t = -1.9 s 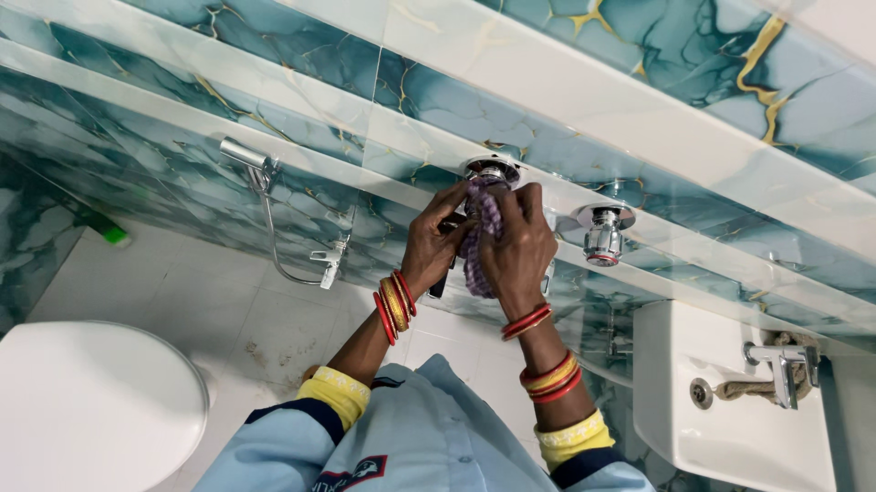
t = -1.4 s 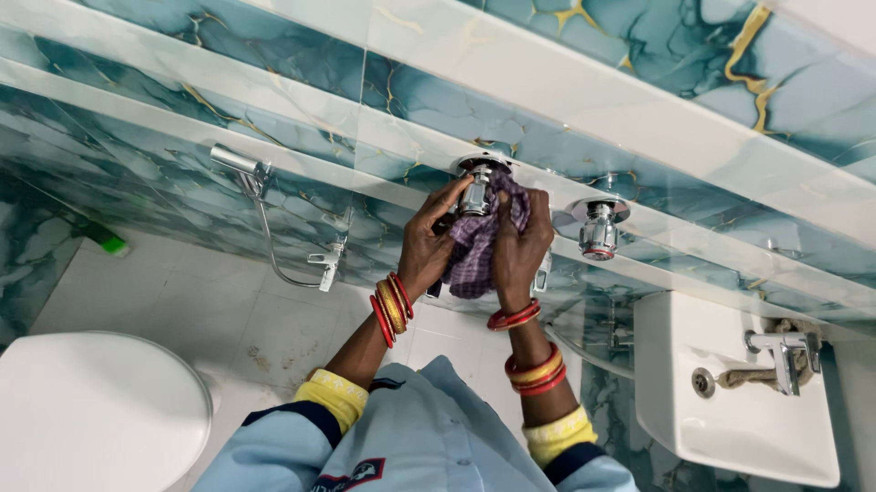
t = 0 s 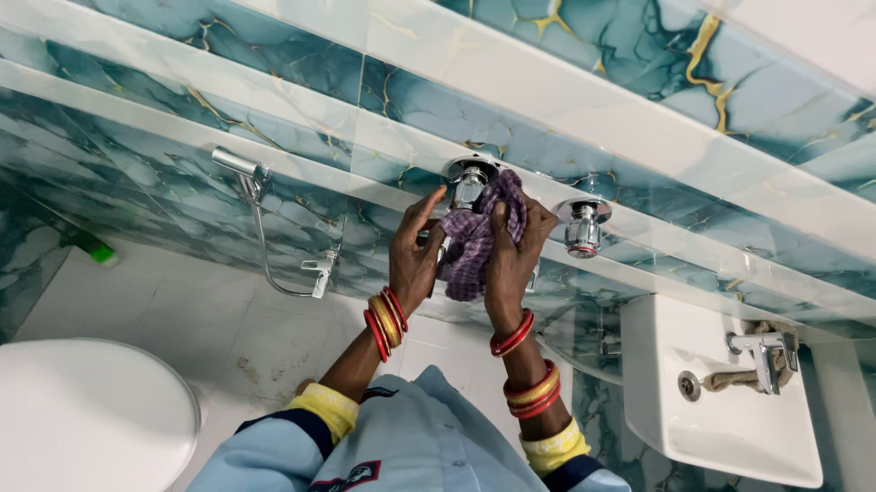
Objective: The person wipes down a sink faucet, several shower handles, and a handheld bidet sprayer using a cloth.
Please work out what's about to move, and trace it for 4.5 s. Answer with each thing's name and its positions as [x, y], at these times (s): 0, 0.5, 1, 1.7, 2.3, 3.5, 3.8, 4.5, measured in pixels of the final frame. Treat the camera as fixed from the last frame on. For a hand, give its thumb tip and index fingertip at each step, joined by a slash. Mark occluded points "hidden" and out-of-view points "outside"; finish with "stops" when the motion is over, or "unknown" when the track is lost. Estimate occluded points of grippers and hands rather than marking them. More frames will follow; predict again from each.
purple checkered cloth: [479, 235] [425, 229] [451, 221] [454, 235] [448, 228] [451, 235] [460, 203] [460, 205]
left hand: [446, 225]/[442, 181] [427, 223]/[412, 198] [447, 198]/[444, 183] [447, 201]/[443, 191] [440, 184]/[446, 179] [448, 214]/[445, 201] [460, 195]/[455, 173] [461, 229]/[473, 200]
right hand: [496, 207]/[506, 199] [483, 205]/[485, 183] [464, 205]/[473, 179] [463, 207]/[478, 181] [464, 206]/[478, 182] [464, 209]/[480, 183] [468, 208]/[484, 181] [474, 219]/[498, 179]

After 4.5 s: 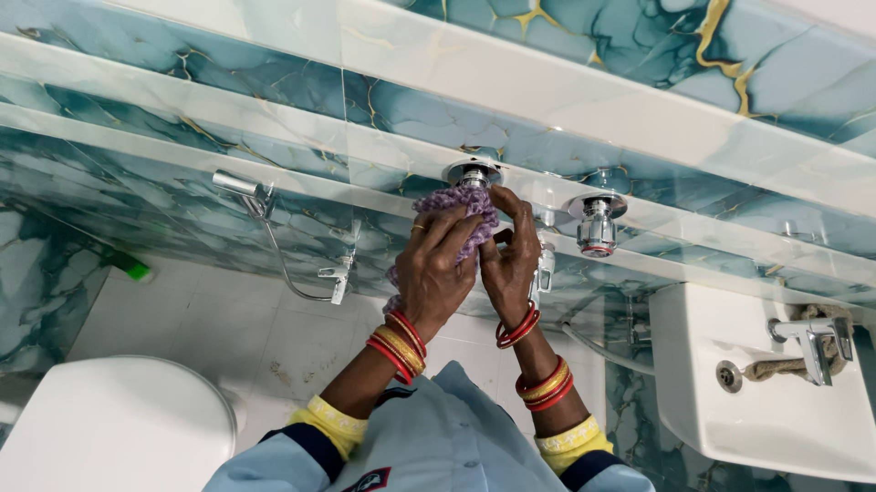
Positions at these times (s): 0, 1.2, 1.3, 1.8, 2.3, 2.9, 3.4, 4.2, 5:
purple checkered cloth: [463, 216] [482, 214] [475, 217] [486, 227] [493, 274] [501, 217] [506, 224] [396, 304] [375, 277]
chrome handheld bidet sprayer with hose: [246, 193] [246, 193] [246, 193] [246, 193] [246, 193] [246, 193] [246, 193] [246, 193] [325, 269]
left hand: [466, 239]/[475, 209] [483, 214]/[487, 191] [485, 197]/[486, 177] [495, 201]/[496, 179] [511, 299]/[506, 257] [483, 217]/[495, 187] [481, 207]/[504, 191] [308, 237]/[284, 222] [347, 272]/[341, 252]
right hand: [478, 229]/[499, 186] [480, 228]/[512, 186] [483, 223]/[514, 184] [486, 229]/[520, 188] [508, 291]/[509, 254] [474, 220]/[497, 201] [491, 212]/[522, 203] [418, 252]/[413, 256] [390, 243]/[378, 220]

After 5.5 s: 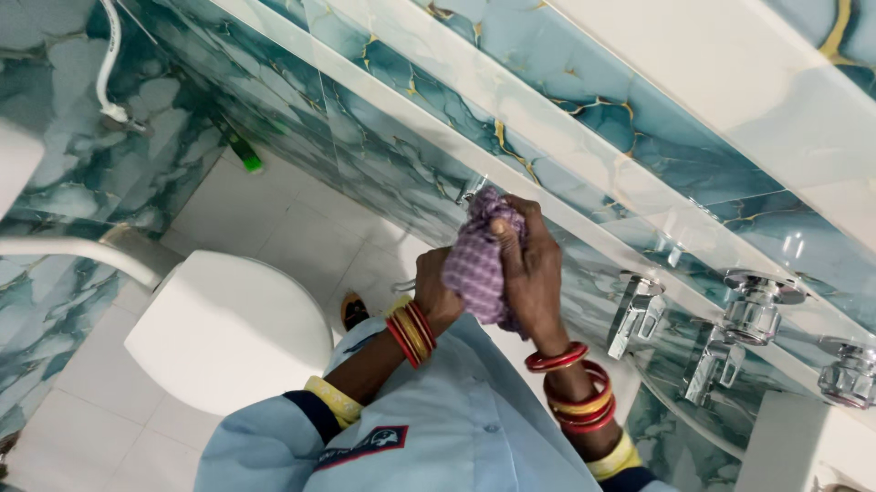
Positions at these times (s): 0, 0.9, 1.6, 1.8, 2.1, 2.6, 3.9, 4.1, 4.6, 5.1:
purple checkered cloth: [482, 260] [514, 266] [473, 224] [483, 217] [492, 253] [514, 201] [540, 255] [521, 252] [509, 244] [514, 253]
chrome handheld bidet sprayer with hose: [501, 246] [479, 255] [488, 242] [490, 238] [494, 233] [488, 248] [550, 191] [541, 185] [521, 187] [534, 192]
left hand: [490, 265]/[477, 267] [468, 250]/[457, 255] [470, 244]/[458, 245] [474, 238]/[460, 239] [477, 237]/[474, 232] [490, 248]/[480, 238] [507, 239]/[505, 219] [512, 255]/[511, 223] [486, 257]/[492, 228] [469, 234]/[515, 220]
right hand: [502, 213]/[505, 213] [548, 196]/[521, 202] [483, 250]/[484, 215] [490, 247]/[487, 205] [508, 207]/[513, 187] [511, 245]/[511, 202] [518, 272]/[550, 244] [498, 275]/[525, 238] [497, 273]/[502, 219] [503, 277]/[511, 240]

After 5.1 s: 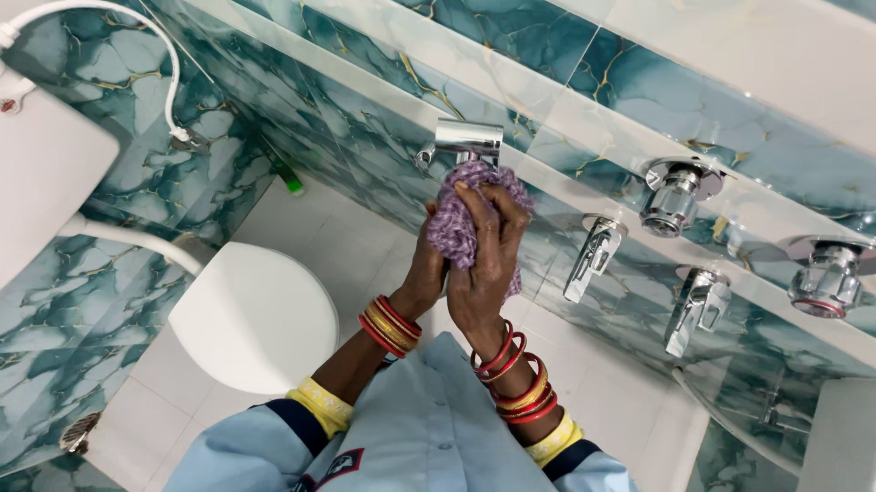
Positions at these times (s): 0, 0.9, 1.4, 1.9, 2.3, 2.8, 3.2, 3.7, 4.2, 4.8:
purple checkered cloth: [468, 216] [449, 259] [454, 271] [424, 270] [450, 295] [419, 299] [440, 290] [479, 258] [386, 326] [523, 242]
chrome handheld bidet sprayer with hose: [468, 146] [431, 154] [406, 184] [246, 164] [167, 218] [393, 287] [285, 334] [227, 360] [336, 334] [365, 362]
left hand: [426, 202]/[476, 189] [453, 195]/[462, 204] [444, 210]/[449, 226] [306, 196]/[322, 223] [238, 234]/[241, 224] [396, 302]/[394, 300] [295, 351]/[296, 352] [260, 368]/[262, 358] [341, 344]/[337, 347] [367, 373]/[361, 370]
right hand: [462, 243]/[461, 201] [432, 252]/[457, 222] [429, 274]/[453, 240] [417, 288]/[420, 257] [445, 303]/[445, 285] [412, 319]/[413, 298] [450, 313]/[429, 291] [483, 270]/[487, 251] [382, 354]/[378, 322] [495, 238]/[516, 232]

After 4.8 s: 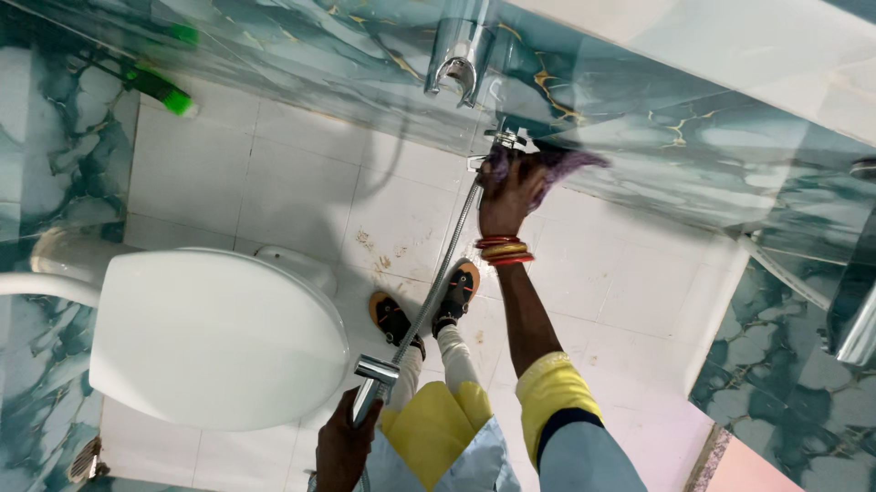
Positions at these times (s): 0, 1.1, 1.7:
purple checkered cloth: [537, 164] [511, 153] [511, 142]

